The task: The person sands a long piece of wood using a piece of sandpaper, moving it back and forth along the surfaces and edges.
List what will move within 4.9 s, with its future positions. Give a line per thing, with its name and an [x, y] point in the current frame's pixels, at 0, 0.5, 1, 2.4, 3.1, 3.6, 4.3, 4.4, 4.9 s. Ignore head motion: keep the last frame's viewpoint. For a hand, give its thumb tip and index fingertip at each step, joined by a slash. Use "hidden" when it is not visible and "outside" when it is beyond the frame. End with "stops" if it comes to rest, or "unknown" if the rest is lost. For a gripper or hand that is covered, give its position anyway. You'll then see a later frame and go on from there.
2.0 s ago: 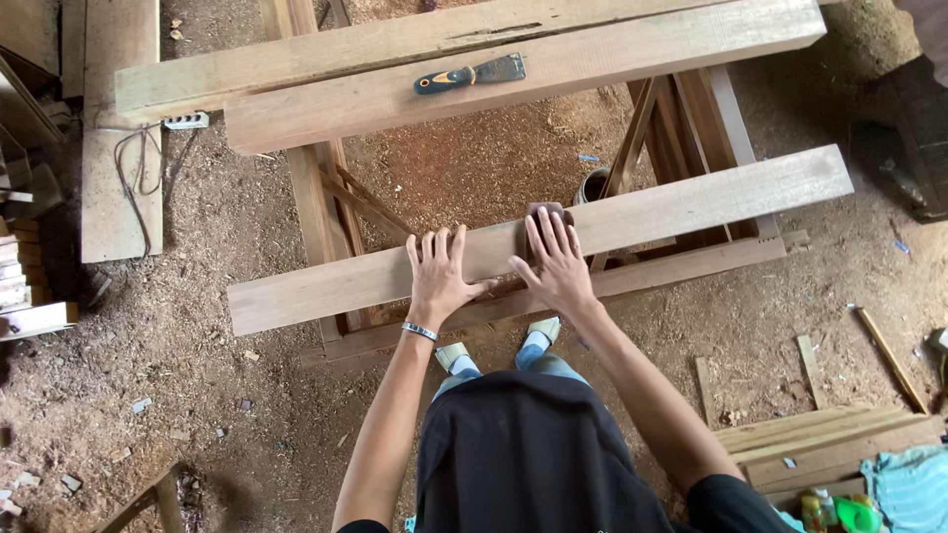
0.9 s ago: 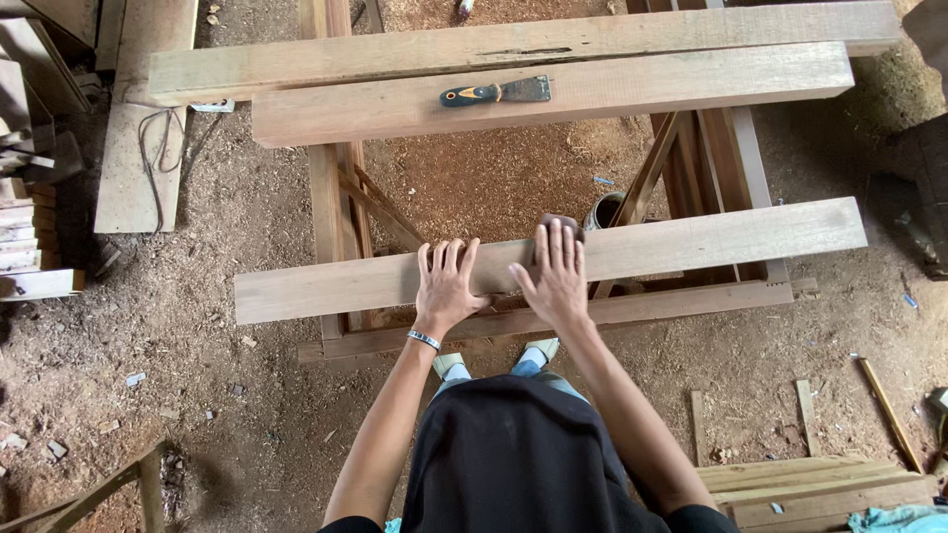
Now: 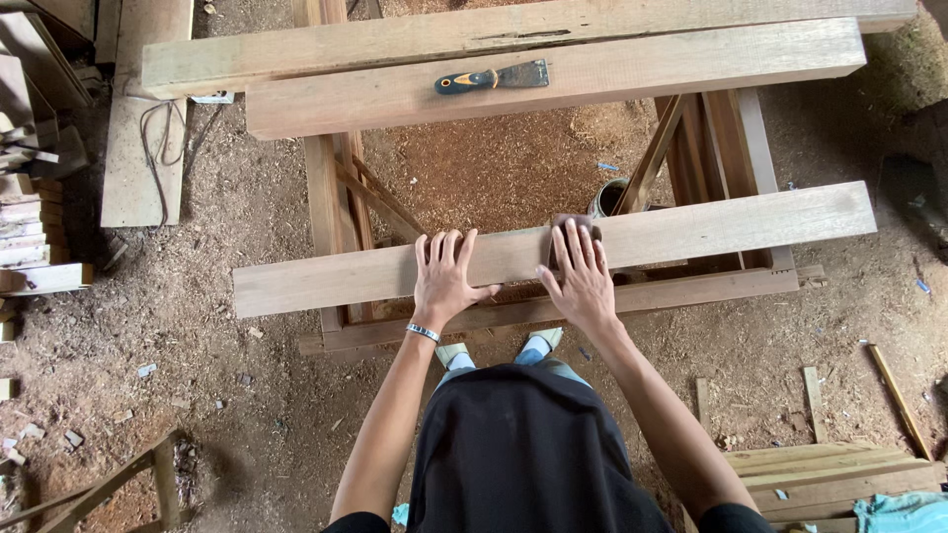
dark brown folded sandpaper: [575, 240] [578, 238] [579, 238] [585, 243] [583, 225] [609, 225] [620, 235] [630, 221] [634, 216]
left hand: [501, 293]/[472, 230] [501, 290]/[469, 228] [498, 289]/[465, 227] [496, 288]/[465, 226] [502, 289]/[465, 225] [564, 268]/[559, 208] [577, 278]/[555, 214] [569, 278]/[554, 215] [558, 278]/[552, 216]
right hand: [540, 269]/[560, 227] [543, 268]/[564, 227] [544, 263]/[566, 223] [549, 272]/[572, 231] [534, 258]/[570, 214] [571, 254]/[597, 211] [601, 270]/[603, 228] [602, 255]/[613, 212] [592, 246]/[618, 205]

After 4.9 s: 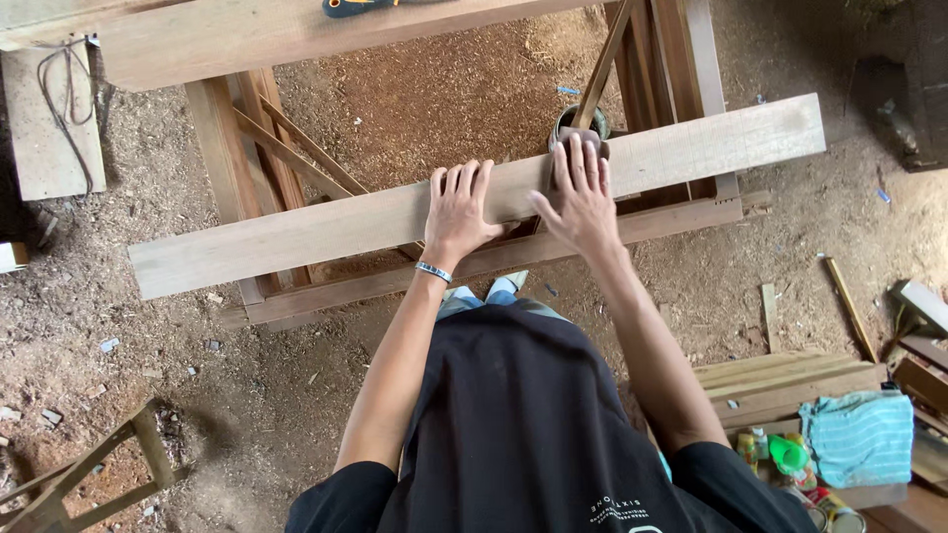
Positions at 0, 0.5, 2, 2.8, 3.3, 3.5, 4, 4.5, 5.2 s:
dark brown folded sandpaper: [579, 155] [575, 148] [599, 159] [633, 137] [637, 138] [654, 155] [682, 140] [705, 121] [719, 140]
long pale wooden plank: [487, 198] [481, 193] [508, 184] [510, 184] [515, 182] [517, 182] [526, 180] [537, 175] [549, 179]
left hand: [500, 230]/[487, 161] [496, 224]/[482, 153] [514, 219]/[487, 151] [513, 224]/[485, 154] [513, 223]/[487, 153] [517, 221]/[490, 152] [517, 220]/[488, 151] [516, 218]/[488, 151] [522, 224]/[497, 153]
right hand: [533, 193]/[563, 143] [523, 181]/[560, 133] [561, 206]/[581, 153] [588, 174]/[617, 125] [596, 173]/[622, 126] [621, 189]/[638, 146] [640, 172]/[665, 128] [653, 149]/[688, 107] [681, 178]/[701, 131]

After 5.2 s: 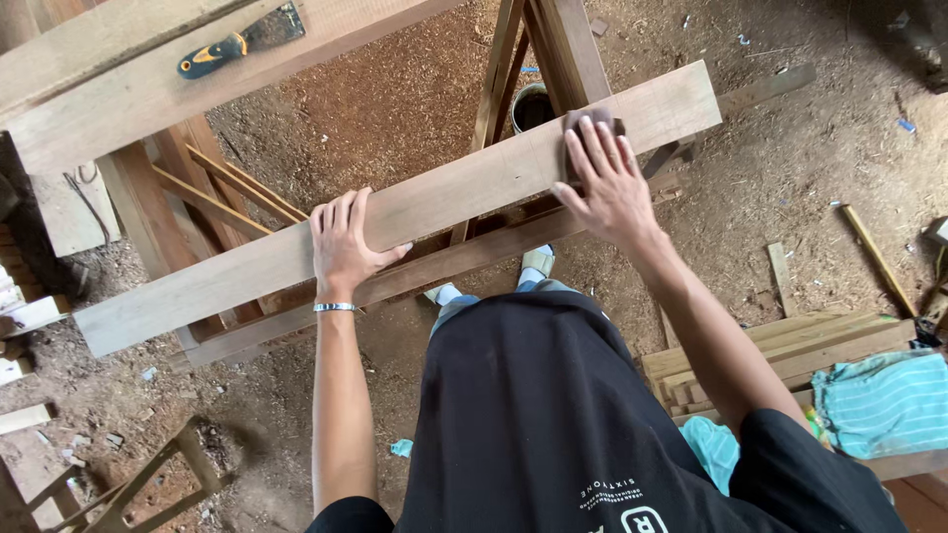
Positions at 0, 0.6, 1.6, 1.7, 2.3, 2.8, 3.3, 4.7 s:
dark brown folded sandpaper: [592, 138] [661, 100] [686, 89] [660, 105] [676, 124] [671, 134] [670, 121] [520, 196]
long pale wooden plank: [428, 203] [433, 203] [413, 221] [412, 220] [402, 221] [398, 225] [386, 228] [363, 250]
left hand: [408, 252]/[365, 189] [417, 253]/[365, 197] [412, 261]/[359, 208] [412, 261]/[359, 206] [409, 262]/[355, 207] [404, 265]/[351, 212] [395, 268]/[342, 211] [381, 285]/[325, 227]
right hand: [557, 185]/[575, 129] [620, 140]/[645, 88] [626, 126]/[673, 76] [607, 147]/[645, 92] [639, 165]/[668, 114] [635, 166]/[665, 116] [626, 159]/[667, 106] [502, 249]/[505, 188]

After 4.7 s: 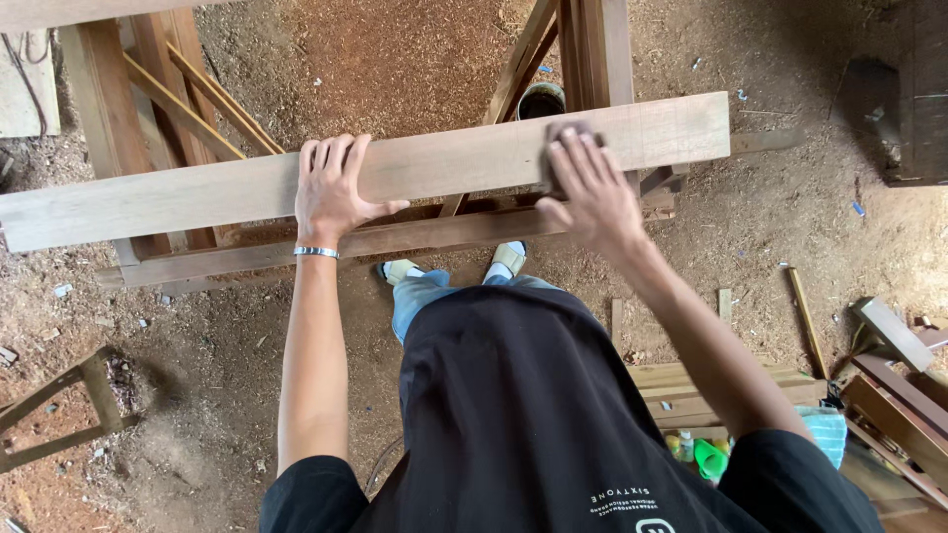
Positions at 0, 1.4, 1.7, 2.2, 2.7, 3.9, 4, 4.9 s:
dark brown folded sandpaper: [570, 151] [496, 170] [535, 149] [492, 148] [473, 151] [465, 152] [467, 144] [439, 126]
long pale wooden plank: [397, 169] [343, 184] [344, 184] [346, 185] [329, 186] [311, 173] [312, 169] [313, 150]
left hand: [408, 209]/[363, 135] [399, 220]/[355, 142] [399, 219]/[356, 142] [397, 220]/[354, 143] [339, 225]/[285, 148] [308, 214]/[260, 140] [306, 213]/[255, 139] [310, 196]/[253, 113]
right hand: [538, 200]/[557, 141] [445, 199]/[485, 156] [491, 158]/[525, 132] [438, 167]/[489, 122] [423, 169]/[465, 118] [432, 168]/[458, 125] [436, 158]/[462, 115] [388, 141]/[432, 93]

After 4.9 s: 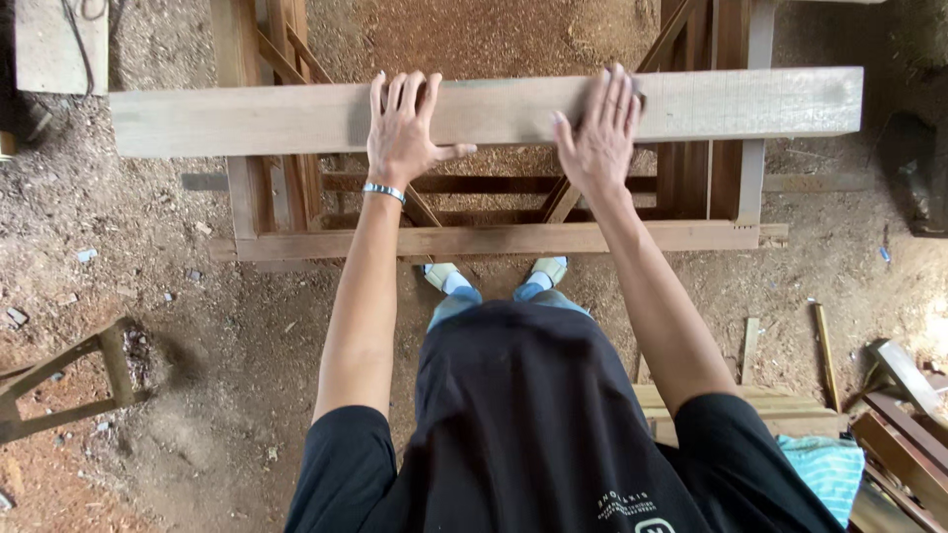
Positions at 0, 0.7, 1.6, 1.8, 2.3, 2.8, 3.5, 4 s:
dark brown folded sandpaper: [615, 99] [512, 112] [501, 107] [539, 107] [554, 111] [535, 108] [425, 116] [395, 118]
long pale wooden plank: [486, 113] [489, 120] [501, 118] [500, 113] [510, 109] [504, 109] [451, 108] [443, 116]
left hand: [476, 155]/[434, 71] [476, 155]/[438, 74] [469, 157]/[432, 80] [462, 155]/[421, 79] [467, 150]/[422, 77] [486, 149]/[448, 72] [361, 166]/[329, 83] [331, 188]/[314, 130]
right hand: [560, 110]/[612, 69] [459, 145]/[503, 86] [456, 146]/[494, 80] [490, 158]/[517, 90] [505, 157]/[533, 92] [483, 143]/[518, 87] [383, 149]/[414, 93] [352, 152]/[383, 94]

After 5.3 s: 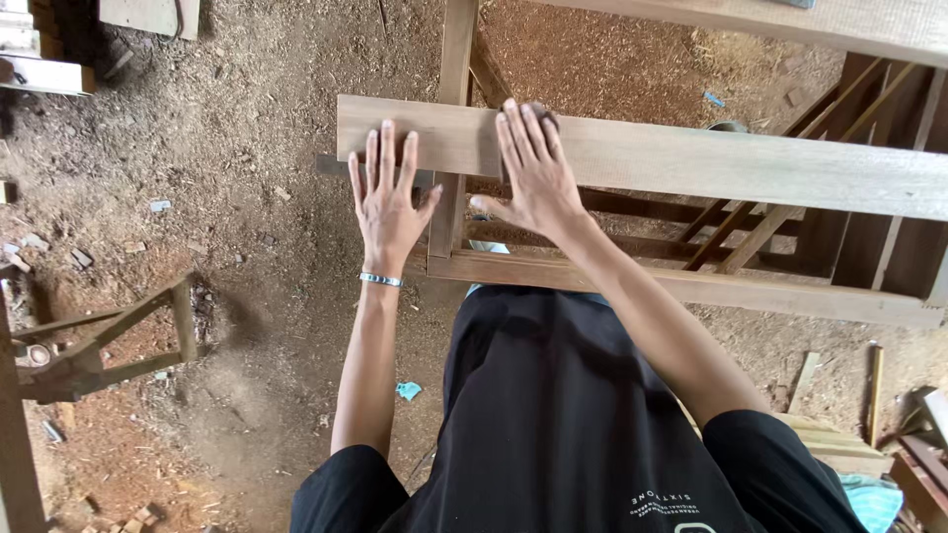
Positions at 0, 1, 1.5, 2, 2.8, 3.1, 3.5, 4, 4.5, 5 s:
dark brown folded sandpaper: [527, 135] [626, 143] [590, 142] [543, 134] [423, 134] [422, 133] [431, 139] [411, 133] [413, 131] [384, 173]
long pale wooden plank: [630, 155] [668, 160] [675, 162] [674, 144] [674, 144] [675, 141] [679, 145] [671, 137] [651, 148] [664, 135]
left hand: [443, 183]/[412, 129] [573, 187]/[543, 133] [418, 146]/[382, 107] [389, 148]/[372, 125] [378, 170]/[385, 139] [370, 181]/[380, 148] [372, 183]/[383, 147] [374, 183]/[386, 148] [362, 187]/[375, 151] [386, 174]/[378, 163]
right hand: [473, 197]/[507, 112] [568, 193]/[607, 117] [524, 195]/[574, 115] [502, 212]/[519, 118] [411, 230]/[395, 130] [418, 221]/[398, 127] [421, 218]/[402, 128] [393, 210]/[386, 123] [401, 208]/[386, 124] [390, 218]/[360, 158]

